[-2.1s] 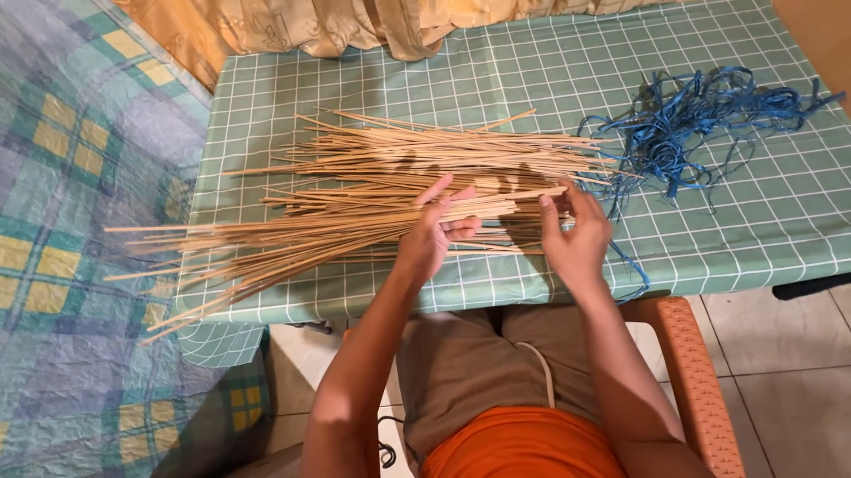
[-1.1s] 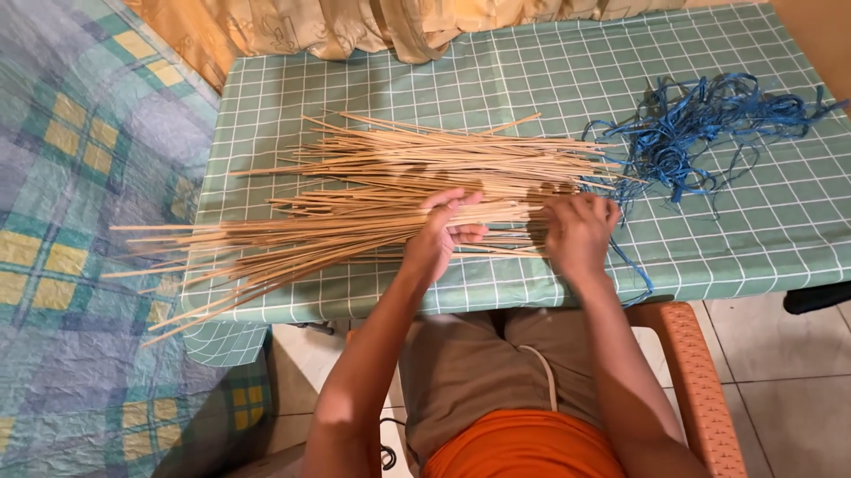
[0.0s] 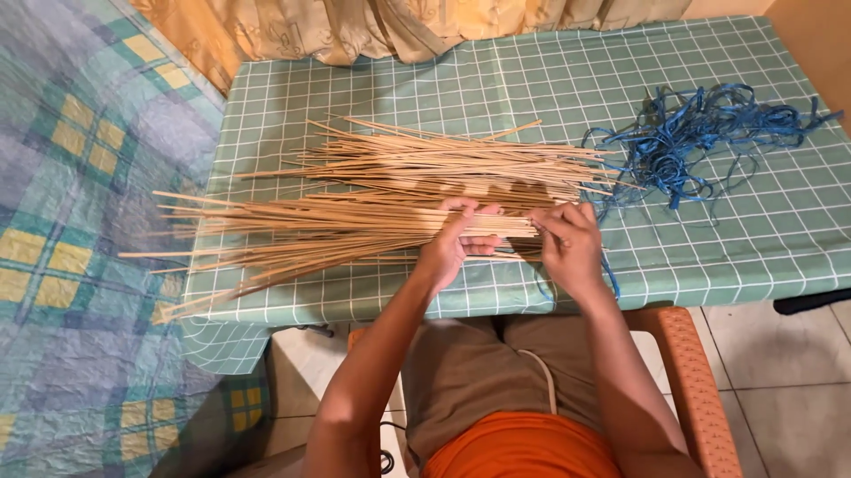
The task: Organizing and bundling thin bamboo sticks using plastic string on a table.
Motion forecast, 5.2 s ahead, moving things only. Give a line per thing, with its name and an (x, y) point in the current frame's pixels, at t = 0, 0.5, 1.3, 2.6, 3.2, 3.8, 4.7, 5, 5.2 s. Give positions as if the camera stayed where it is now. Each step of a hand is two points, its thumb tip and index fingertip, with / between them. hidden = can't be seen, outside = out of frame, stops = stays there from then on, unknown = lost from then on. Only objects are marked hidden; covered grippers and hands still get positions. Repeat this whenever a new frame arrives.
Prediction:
left hand: (470, 210)/(476, 203) (451, 201)/(456, 185) (456, 203)/(460, 195) (449, 203)/(453, 197) (451, 204)/(455, 200) (459, 211)/(464, 186) (446, 202)/(446, 201) (468, 209)/(472, 205) (463, 205)/(465, 204)
right hand: (536, 223)/(530, 219) (546, 214)/(565, 184) (532, 234)/(563, 180) (539, 199)/(534, 191) (534, 211)/(536, 208) (516, 212)/(506, 212) (554, 207)/(534, 192) (529, 240)/(500, 188) (525, 239)/(512, 179)

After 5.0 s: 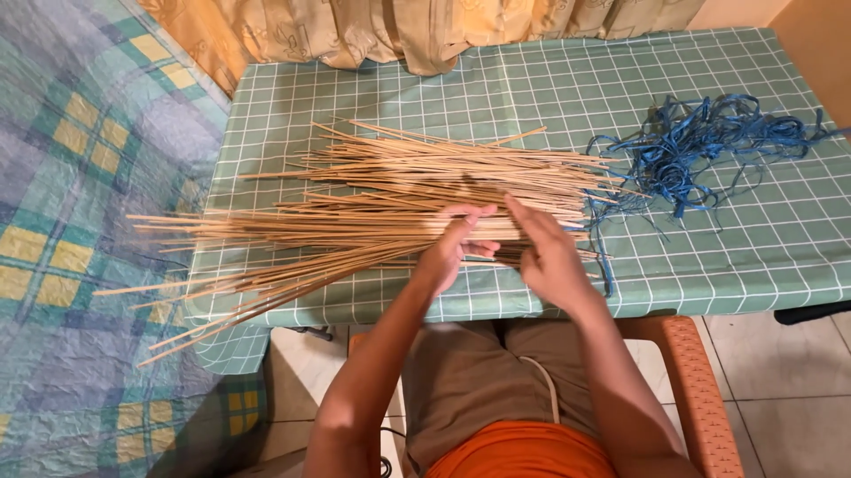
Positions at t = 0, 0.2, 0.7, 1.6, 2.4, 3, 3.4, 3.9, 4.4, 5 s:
bundle of thin bamboo sticks: (348, 236) (345, 237) (350, 237) (355, 233) (352, 238) (355, 239) (352, 241) (362, 240) (360, 247) (364, 226)
loose strand of blue plastic string: (605, 270) (605, 270) (605, 270) (605, 270) (592, 276) (638, 279) (703, 283) stops
left hand: (474, 217)/(477, 212) (469, 212)/(470, 211) (466, 210)/(476, 199) (474, 217)/(476, 193) (467, 209)/(465, 207) (460, 209)/(461, 207) (460, 212)/(468, 202) (463, 212)/(471, 201) (481, 227)/(494, 216) (469, 217)/(485, 212)
right hand: (535, 248)/(507, 196) (531, 248)/(519, 187) (557, 221)/(554, 215) (556, 224)/(536, 216) (596, 208)/(589, 199) unknown

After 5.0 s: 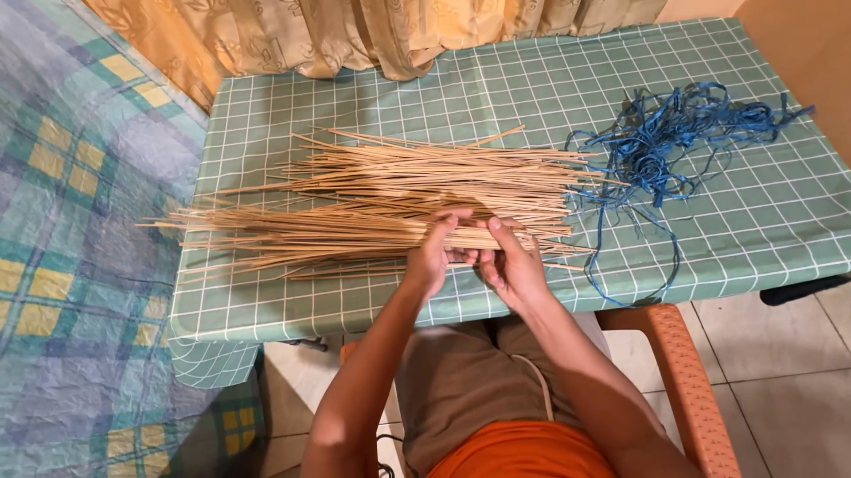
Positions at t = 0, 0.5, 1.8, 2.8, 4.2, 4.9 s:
bundle of thin bamboo sticks: (348, 234) (345, 233) (336, 239) (342, 237) (336, 247) (337, 247)
left hand: (453, 219)/(469, 212) (455, 220)/(469, 218) (435, 217)/(452, 217) (452, 216)/(463, 219) (433, 209)/(442, 215) (432, 208)/(445, 216)
right hand: (495, 221)/(481, 222) (491, 223)/(481, 221) (538, 223)/(534, 223) (528, 226)/(521, 215) (578, 209)/(580, 192) (532, 231)/(534, 228)

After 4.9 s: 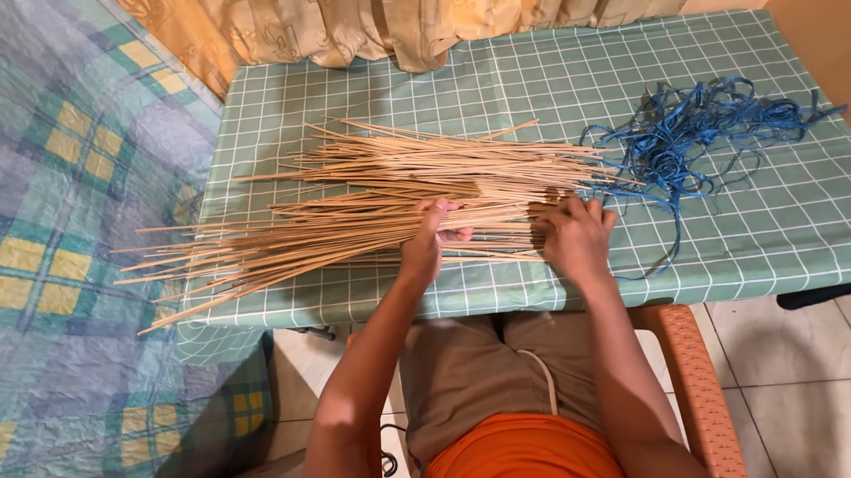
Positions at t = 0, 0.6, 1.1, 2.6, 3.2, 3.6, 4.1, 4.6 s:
single thin bamboo stick: hidden (430, 155) (324, 214) hidden hidden hidden hidden hidden
left hand: (442, 201)/(455, 209) (451, 207)/(462, 196) (463, 212)/(476, 203) (443, 203)/(454, 204) (439, 203)/(453, 204) (442, 199)/(462, 208) (447, 201)/(465, 210) (450, 203)/(462, 198)
right hand: (542, 227)/(545, 223) (583, 207)/(565, 195) (548, 221)/(522, 216) (556, 222)/(554, 190) (543, 226)/(546, 211) (546, 217)/(547, 205) (542, 211)/(547, 210) (555, 199)/(556, 202)

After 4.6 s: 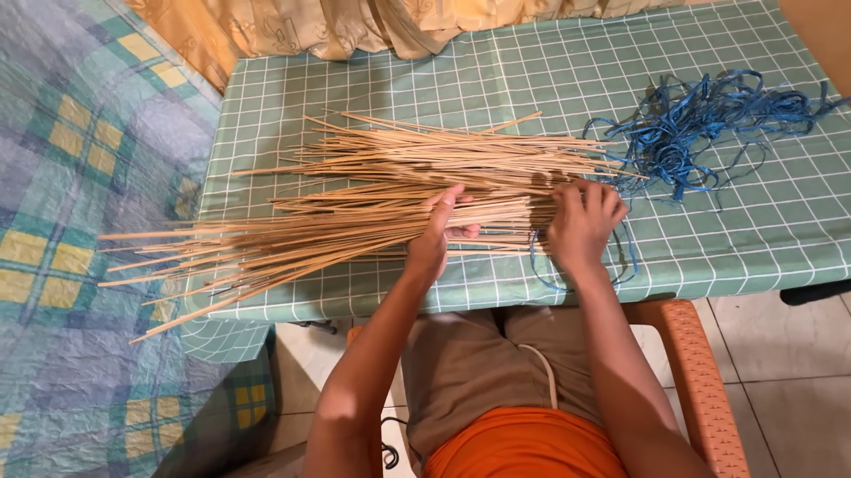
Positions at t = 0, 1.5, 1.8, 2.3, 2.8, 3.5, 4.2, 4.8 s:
bundle of thin bamboo sticks: (343, 232) (344, 236) (335, 238) (341, 233) (334, 229) (329, 231) (325, 229) (320, 230)
loose strand of blue plastic string: (633, 266) (633, 266) (633, 266) (509, 215) outside (625, 185) (627, 197) (660, 238)
left hand: (450, 197)/(462, 191) (452, 196)/(460, 199) (441, 192)/(449, 196) (445, 195)/(453, 198) (433, 196)/(437, 198) (428, 193)/(435, 195) (430, 195)/(439, 196) (422, 194)/(427, 199)
right hand: (556, 193)/(557, 196) (543, 204)/(540, 200) (545, 213)/(543, 191) (540, 179)/(546, 180) outside (657, 138)/(636, 81) (635, 167)/(630, 158) (538, 161)/(531, 161)

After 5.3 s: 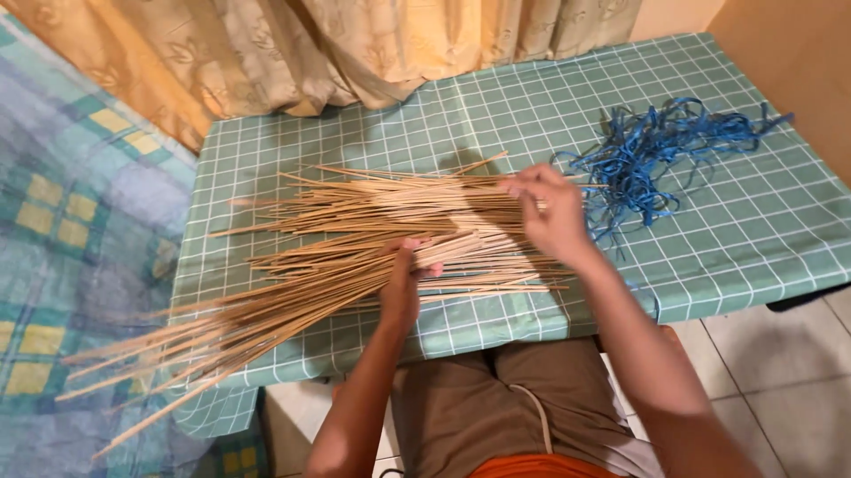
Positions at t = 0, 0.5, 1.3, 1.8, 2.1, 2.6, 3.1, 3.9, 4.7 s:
single thin bamboo stick: hidden hidden (368, 250) (339, 257) hidden hidden hidden hidden hidden
left hand: (408, 244)/(415, 243) (396, 244)/(411, 242) (403, 246)/(411, 243) (420, 249)/(424, 228) (415, 247)/(430, 240) (395, 251)/(409, 243) (401, 251)/(409, 247) (407, 248)/(416, 244) (421, 254)/(433, 249)
right hand: (517, 192)/(500, 191) (502, 233)/(478, 219) (523, 228)/(514, 222) (507, 238)/(498, 207) (479, 237)/(489, 206) (491, 228)/(505, 206) (496, 233)/(492, 215) (517, 232)/(512, 227) (491, 242)/(482, 237)

